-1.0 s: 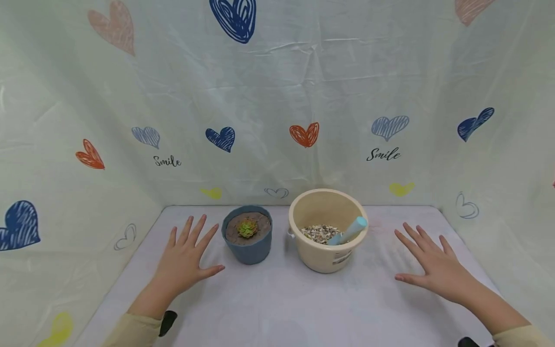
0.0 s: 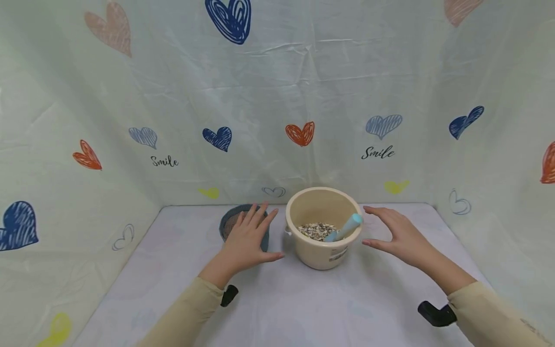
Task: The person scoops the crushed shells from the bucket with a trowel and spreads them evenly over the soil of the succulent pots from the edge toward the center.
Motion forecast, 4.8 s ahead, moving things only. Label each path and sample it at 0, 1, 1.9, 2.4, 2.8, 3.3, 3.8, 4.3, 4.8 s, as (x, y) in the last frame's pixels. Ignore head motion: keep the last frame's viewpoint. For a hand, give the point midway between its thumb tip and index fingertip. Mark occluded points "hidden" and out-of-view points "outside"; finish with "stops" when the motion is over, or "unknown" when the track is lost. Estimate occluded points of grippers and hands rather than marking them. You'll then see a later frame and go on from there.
light blue trowel: (342, 231) (340, 228) (339, 222) (337, 212) (335, 208) (330, 211) (329, 213) (323, 215) (321, 217)
left hand: (278, 234) (310, 219) unknown
right hand: (362, 226) (344, 223) (346, 214) (347, 204) (345, 203) (341, 207) (337, 209) (330, 209) (327, 210)

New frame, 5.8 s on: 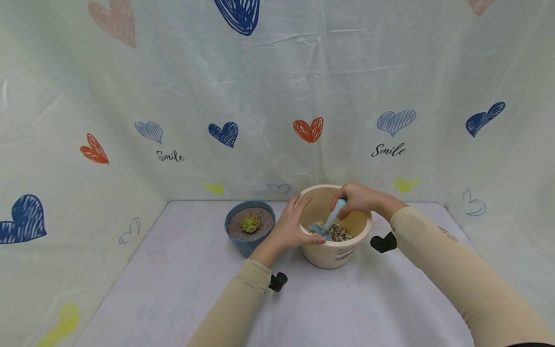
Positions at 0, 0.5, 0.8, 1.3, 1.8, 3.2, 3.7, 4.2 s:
light blue trowel: (330, 221) (332, 219) (337, 219) (340, 218) (344, 218) (358, 214) (352, 208) (340, 206)
right hand: (334, 216) (337, 212) (345, 207) (353, 204) (361, 205) (383, 202) (377, 197) (365, 194)

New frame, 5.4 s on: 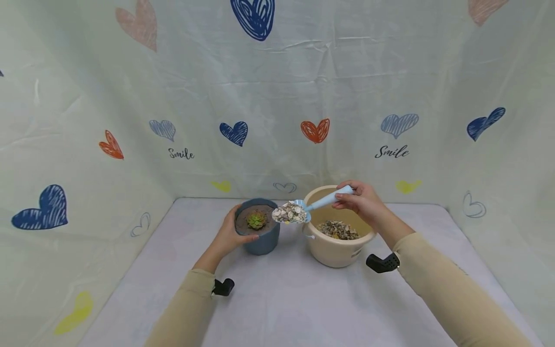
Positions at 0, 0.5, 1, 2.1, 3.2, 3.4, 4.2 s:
light blue trowel: (312, 206) (305, 209) (300, 210) (286, 215) stops
blue pot with succulent: (258, 227) (268, 231) (272, 234) stops
left hand: (245, 221) (254, 226) stops
right hand: (335, 194) (328, 197) (320, 196) (301, 203) (299, 203) (299, 203) (295, 200)

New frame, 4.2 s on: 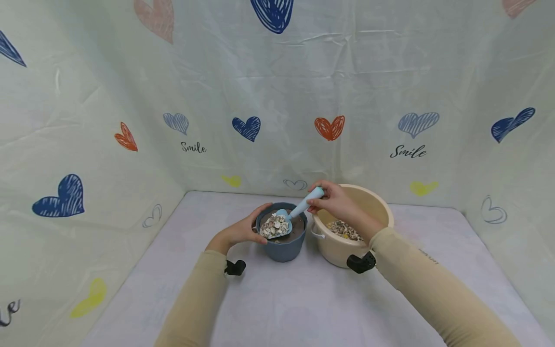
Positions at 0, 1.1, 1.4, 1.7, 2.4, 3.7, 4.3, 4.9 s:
right hand: (306, 198) (303, 192) (303, 191) (302, 190) (298, 186) stops

